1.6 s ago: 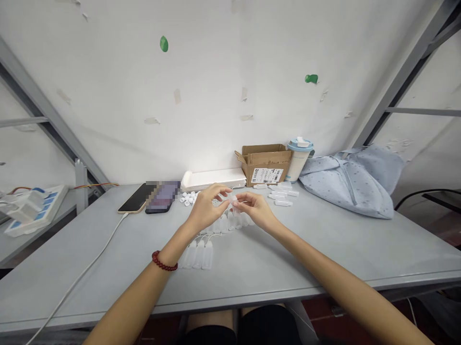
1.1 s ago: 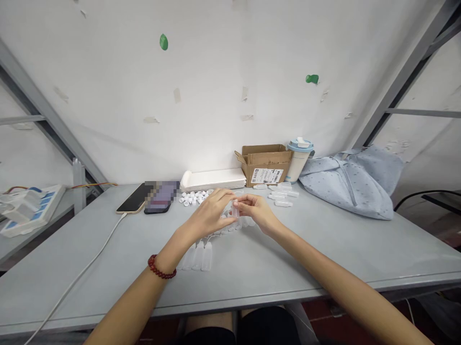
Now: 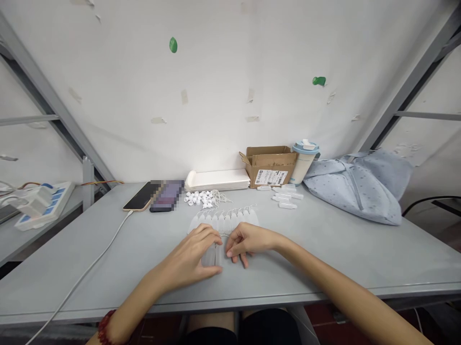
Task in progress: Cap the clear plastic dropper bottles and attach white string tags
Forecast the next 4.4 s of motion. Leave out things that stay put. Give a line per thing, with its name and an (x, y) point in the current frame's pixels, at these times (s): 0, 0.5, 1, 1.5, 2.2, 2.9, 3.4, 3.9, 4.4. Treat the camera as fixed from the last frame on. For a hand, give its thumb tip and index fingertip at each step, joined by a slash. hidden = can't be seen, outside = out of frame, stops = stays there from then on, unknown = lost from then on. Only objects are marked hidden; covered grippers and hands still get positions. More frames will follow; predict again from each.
clear plastic dropper bottle: hidden hidden hidden hidden (263, 192) (259, 196) (239, 199) (237, 201) (240, 203)
white cap with string tag: hidden hidden hidden hidden hidden (218, 196) (228, 197) (231, 197) (237, 198)
left hand: (218, 269)/(223, 248) (218, 270)/(224, 250) (220, 196)/(224, 197) (214, 203)/(226, 201) (212, 206)/(226, 203) (212, 200)/(224, 193) (228, 200)/(236, 190) (230, 202)/(239, 192) (236, 201)/(240, 200)
right hand: (228, 257)/(229, 259) (227, 261)/(229, 260) (245, 211)/(244, 216) (268, 196)/(260, 190) (270, 195)/(264, 190) (262, 198)/(255, 193) (241, 206)/(240, 196) (239, 206)/(235, 196) (238, 207)/(238, 200)

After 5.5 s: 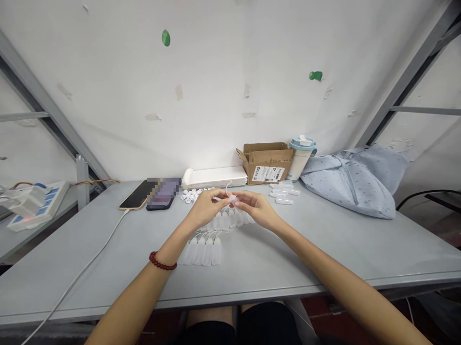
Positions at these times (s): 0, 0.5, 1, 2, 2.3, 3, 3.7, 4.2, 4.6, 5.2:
clear plastic dropper bottle: (234, 200) (236, 203) (236, 212) (226, 254) stops
white cap with string tag: (230, 196) (234, 198) (232, 203) (226, 232) (224, 242) stops
clear plastic dropper bottle: (285, 201) (285, 201) (285, 201) (285, 201) (285, 201) (283, 200) (275, 196) (263, 190) stops
white cap with string tag: hidden hidden hidden hidden hidden hidden (216, 195) (211, 189) stops
left hand: (232, 198)/(233, 200) (237, 207)/(240, 196) (237, 216)/(241, 206) (224, 265)/(231, 251) (227, 227)/(229, 223) (208, 204)/(221, 201) (209, 202)/(223, 197) (209, 193)/(220, 179) (213, 192)/(216, 178) (209, 190)/(214, 177)
right hand: (234, 203)/(227, 196) (235, 198)/(233, 197) (234, 205)/(233, 206) (236, 253)/(234, 257) (244, 236)/(239, 237) (290, 197)/(282, 194) (278, 201)/(276, 198) (263, 192)/(259, 186) (260, 192)/(260, 187) (258, 192)/(260, 187)

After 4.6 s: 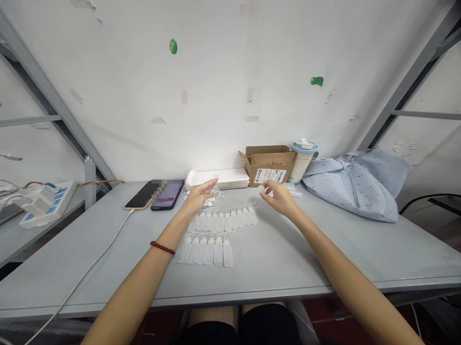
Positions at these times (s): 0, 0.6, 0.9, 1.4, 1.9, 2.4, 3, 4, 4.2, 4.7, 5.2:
clear plastic dropper bottle: (263, 192) (262, 192) (254, 195) (242, 202) (240, 204) (238, 205) (238, 205) (233, 204) (237, 203) (236, 206) (239, 244)
white cap with string tag: (213, 191) (215, 188) (220, 191) (229, 202) (228, 202) (230, 203) (232, 205) (229, 203) (230, 198) (233, 202) (237, 230)
left hand: (216, 194)/(219, 180) (212, 191)/(217, 178) (221, 190)/(221, 189) (232, 202)/(230, 199) (232, 200)/(230, 200) (233, 200)/(231, 201) (234, 201)/(233, 203) (231, 192)/(232, 201) (228, 188)/(230, 196) (243, 221)/(242, 199) (238, 255)/(237, 235)
right hand: (262, 193)/(262, 189) (261, 194)/(262, 189) (253, 196)/(258, 193) (245, 200)/(249, 200) (245, 201)/(248, 201) (243, 204)/(246, 202) (243, 200)/(243, 201) (236, 210)/(230, 201) (237, 203)/(234, 202) (236, 203)/(238, 206) (237, 236)/(246, 241)

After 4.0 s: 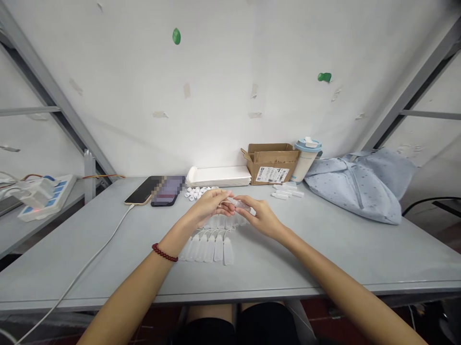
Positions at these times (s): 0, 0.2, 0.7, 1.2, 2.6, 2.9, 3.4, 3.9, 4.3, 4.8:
clear plastic dropper bottle: (235, 202) (239, 201) (237, 204) (240, 242) (235, 251) stops
white cap with string tag: (230, 200) (231, 196) (234, 200) (238, 229) hidden (234, 238) stops
clear plastic dropper bottle: hidden hidden hidden hidden hidden hidden hidden (280, 192) (277, 195) (250, 196)
white cap with string tag: hidden hidden hidden hidden hidden hidden hidden (220, 194) (220, 192) (230, 194)
left hand: (233, 190)/(234, 199) (230, 185)/(232, 193) (244, 220)/(243, 197) (239, 254)/(238, 233) (240, 243)/(235, 231) (219, 201)/(223, 203) (211, 207)/(225, 205) (212, 200)/(226, 197) (216, 195)/(227, 191) (227, 197)/(234, 189)
right hand: (238, 209)/(232, 199) (239, 201)/(236, 200) (237, 201)/(240, 204) (238, 234)/(247, 240) (238, 246)/(245, 248) (245, 232)/(252, 236) (266, 197)/(265, 200) (283, 195)/(278, 188) (280, 199)/(276, 194) (252, 199)/(250, 194)

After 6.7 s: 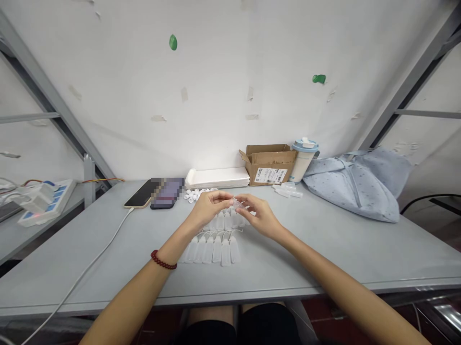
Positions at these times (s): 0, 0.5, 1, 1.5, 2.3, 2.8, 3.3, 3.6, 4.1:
clear plastic dropper bottle: (237, 204) (237, 206) (236, 203) (239, 202) (242, 207) (243, 207) (249, 216) (252, 242) (243, 248)
white cap with string tag: (233, 200) (233, 200) (234, 200) (237, 197) (239, 198) (240, 198) (244, 207) (250, 230) hidden
left hand: (234, 202)/(234, 199) (236, 204)/(234, 190) (236, 204)/(232, 188) (238, 208)/(241, 199) (245, 214)/(244, 199) (244, 214)/(244, 200) (249, 226)/(249, 209) (253, 258)/(254, 236) (246, 262)/(244, 243)
right hand: (237, 209)/(233, 200) (235, 212)/(233, 202) (237, 207)/(234, 199) (241, 200)/(239, 198) (243, 198)/(240, 199) (244, 198)/(241, 199) (247, 204)/(247, 211) (252, 226)/(255, 234) (251, 237)/(251, 242)

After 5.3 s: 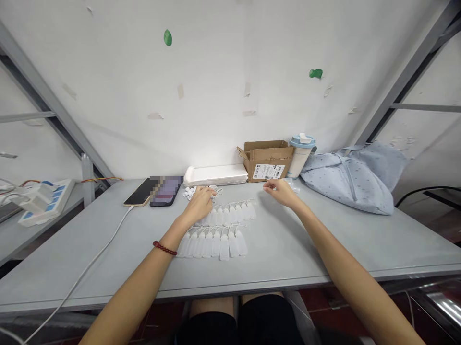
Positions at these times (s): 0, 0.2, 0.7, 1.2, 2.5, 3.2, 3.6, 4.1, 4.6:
clear plastic dropper bottle: hidden hidden (281, 187) (277, 187) (256, 192) (242, 196) (242, 198) (239, 205) (237, 204)
white cap with string tag: hidden hidden hidden (217, 192) (225, 193) (229, 200) (230, 201) (232, 206) hidden
left hand: (207, 200)/(218, 196) (207, 202)/(219, 197) (208, 200)/(219, 195) (221, 193)/(222, 194) (227, 195)/(225, 194) (231, 197)/(229, 196) (231, 199)/(229, 198) (237, 199)/(235, 202) (237, 203)/(238, 206)
right hand: (266, 188)/(263, 190) (277, 188)/(276, 180) (281, 188)/(280, 183) (279, 190)/(276, 188) (253, 196)/(250, 185) (240, 201)/(236, 188) (239, 202)/(236, 193) (233, 208)/(231, 201) (232, 211)/(229, 198)

